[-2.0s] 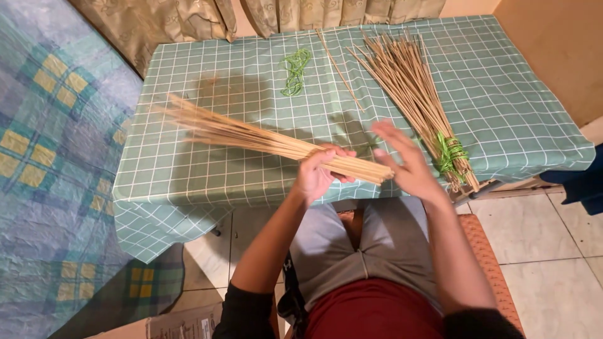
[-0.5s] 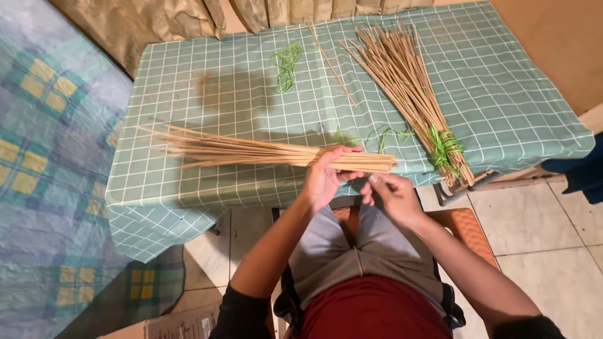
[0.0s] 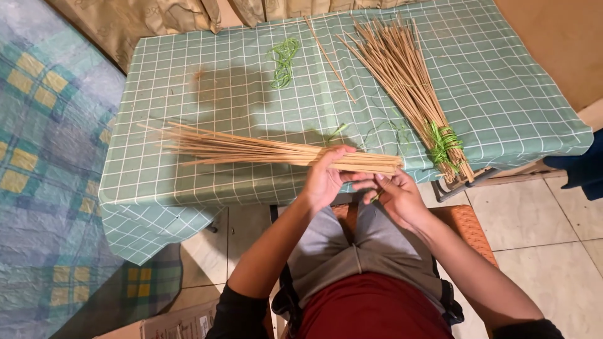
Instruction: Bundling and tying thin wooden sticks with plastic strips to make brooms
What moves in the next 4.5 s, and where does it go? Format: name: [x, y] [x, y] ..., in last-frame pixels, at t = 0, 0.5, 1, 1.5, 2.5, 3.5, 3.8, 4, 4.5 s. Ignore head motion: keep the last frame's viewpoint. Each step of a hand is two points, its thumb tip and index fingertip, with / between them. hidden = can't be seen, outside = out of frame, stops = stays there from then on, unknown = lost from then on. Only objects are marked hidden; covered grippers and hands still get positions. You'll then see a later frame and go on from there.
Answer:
bundle of thin wooden sticks: [281, 153] [275, 156] [237, 150] [268, 139] [239, 155] [231, 157] [262, 136] [246, 152] [233, 147]
green plastic strip: [373, 179] [361, 177] [336, 181] [362, 176] [353, 157] [347, 151] [357, 175] [340, 153] [352, 162]
left hand: [338, 150]/[353, 150] [336, 150]/[349, 149] [316, 137]/[325, 134] [346, 166]/[356, 167] [333, 148]/[344, 145] [331, 146]/[339, 142] [348, 169]/[356, 168] [324, 147]/[334, 142] [335, 152]/[344, 148]
right hand: [379, 175]/[368, 170] [367, 191]/[354, 181] [372, 229]/[357, 227] [404, 115]/[401, 111] [362, 193]/[353, 188] [368, 180]/[353, 179] [380, 132]/[375, 132] [364, 171]/[356, 167] [372, 135]/[371, 137]

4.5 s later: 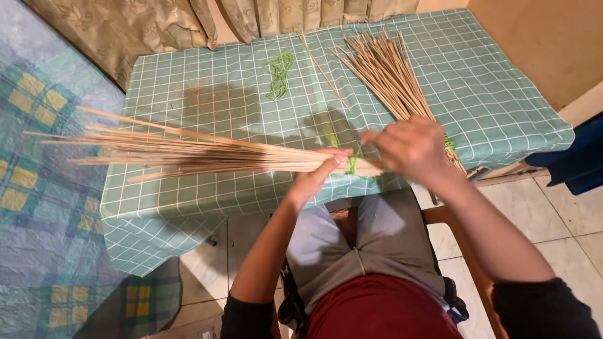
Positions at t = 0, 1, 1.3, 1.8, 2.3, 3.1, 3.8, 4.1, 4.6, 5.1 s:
bundle of thin wooden sticks: [236, 155] [226, 169] [260, 151] [276, 143] [245, 157] [250, 139] [246, 154] [244, 162] [236, 168] [239, 155]
green plastic strip: [351, 165] [345, 166] [360, 186] [368, 201] [366, 187] [365, 185] [372, 189] [369, 185] [368, 181] [364, 185]
left hand: [335, 156]/[342, 153] [334, 162]/[341, 158] [348, 180]/[357, 177] [359, 194]/[369, 191] [358, 183]/[368, 179] [358, 179]/[360, 175] [364, 182]/[367, 178] [363, 181]/[368, 178] [363, 178]/[369, 174] [360, 177]/[366, 172]
right hand: [370, 137]/[369, 140] [371, 210]/[351, 209] [374, 176]/[362, 170] [373, 190]/[368, 189] [384, 177]/[381, 174] [375, 188]/[375, 180] [376, 182]/[375, 179] [377, 182]/[380, 176] [374, 183]/[374, 169] [372, 190]/[369, 181]

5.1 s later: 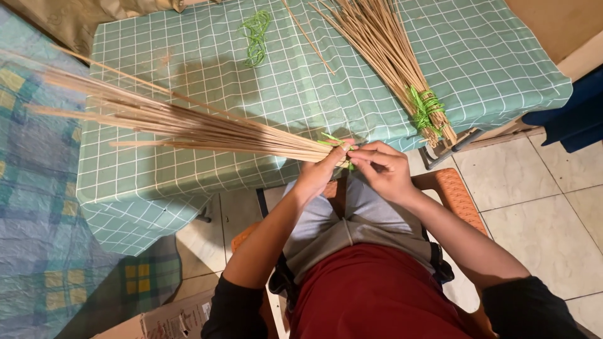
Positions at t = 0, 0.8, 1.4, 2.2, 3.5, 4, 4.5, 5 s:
bundle of thin wooden sticks: [212, 132] [200, 155] [228, 98] [262, 82] [362, 59] [364, 64] stops
green plastic strip: [347, 156] [348, 156] [337, 157] [354, 168] [394, 110] stops
left hand: [343, 148]/[350, 142] [350, 152]/[355, 149] [323, 130]/[321, 137] [339, 141]/[343, 140] [307, 129]/[319, 130] [303, 125]/[313, 124] [286, 122]/[294, 121] [289, 122]/[298, 121]
right hand: [355, 161]/[350, 152] [360, 154]/[358, 147] [360, 159]/[366, 163] [341, 175]/[348, 145] [390, 122]/[400, 99] [398, 113]/[414, 91] [366, 188]/[361, 162] [387, 194]/[386, 179]

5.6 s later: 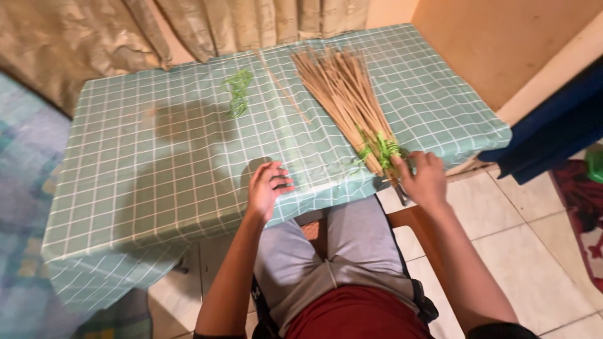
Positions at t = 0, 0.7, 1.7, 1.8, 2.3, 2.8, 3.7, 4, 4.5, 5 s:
bundle of thin wooden sticks: [367, 113] [383, 104] [400, 75] [374, 86] [240, 180] [235, 176] [238, 175] [240, 178] [222, 172] [239, 168]
green plastic strip: [393, 149] [405, 139] [430, 129] [413, 137] [321, 192] [346, 199] [351, 201] [360, 195] [426, 143] [406, 125]
left hand: [273, 168]/[279, 164] [273, 168]/[279, 165] [278, 169]/[283, 165] [282, 170]/[288, 166] [275, 169]/[288, 165] [300, 182]/[309, 180] [297, 181]/[305, 180] [284, 175]/[293, 173] [273, 170]/[280, 168] [278, 172]/[282, 171]
right hand: [400, 157]/[413, 154] [413, 155]/[422, 141] [440, 147]/[446, 136] [424, 153]/[430, 141] [344, 197]/[340, 187] [336, 213]/[338, 173] [338, 209]/[337, 195] [349, 201]/[347, 191] [404, 142]/[407, 138] [420, 120]/[420, 107]

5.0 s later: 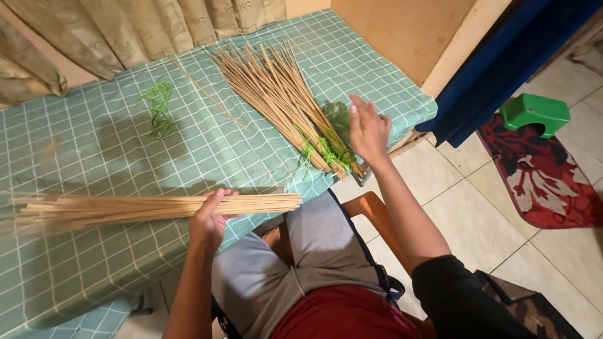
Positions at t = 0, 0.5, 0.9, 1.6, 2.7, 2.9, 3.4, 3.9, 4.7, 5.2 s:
bundle of thin wooden sticks: [273, 113] [273, 113] [273, 113] [273, 113] [271, 113] [260, 122] [224, 140] [174, 192] [166, 214] [167, 212]
green plastic strip: [307, 151] [307, 151] [307, 151] [307, 151] [309, 148] [304, 157] [284, 183] [270, 189] [274, 186] [274, 186]
bundle of thin wooden sticks: [160, 207] [127, 213] [96, 197] [176, 160] [179, 176] stops
left hand: [217, 193]/[223, 190] [230, 201]/[238, 197] [227, 200]/[235, 180] [207, 194]/[224, 178] [215, 194]/[229, 187] [219, 194]/[230, 187] [234, 193]/[246, 187] [216, 189]/[230, 183] [237, 196]/[243, 185] [237, 195]/[243, 184]
right hand: [351, 111]/[348, 98] [264, 216]/[257, 185] [247, 214]/[223, 191] [251, 174]/[249, 149] [317, 163]/[322, 154] [312, 172]/[319, 163] [302, 201]/[296, 201] [283, 204]/[282, 198] [302, 178]/[303, 176] [299, 180]/[302, 179]

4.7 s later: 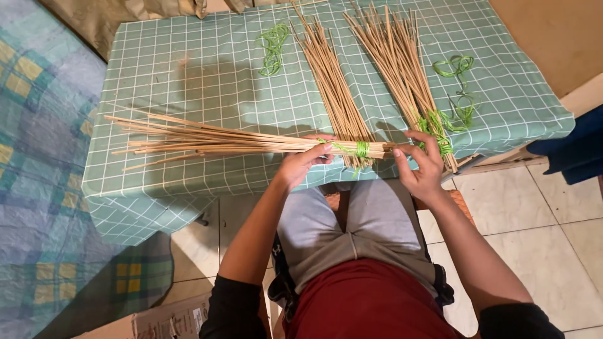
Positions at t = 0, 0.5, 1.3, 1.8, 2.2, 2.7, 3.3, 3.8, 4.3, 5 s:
bundle of thin wooden sticks: [259, 142] [259, 142] [249, 140] [248, 139] [249, 138] [242, 140] [244, 136] [242, 138] stops
right hand: [397, 150]/[399, 148] [395, 150]/[398, 150] [355, 165]/[359, 142] [356, 165]/[360, 142] [356, 165]/[361, 140] [366, 155]/[368, 148] [375, 159]/[374, 150] stops

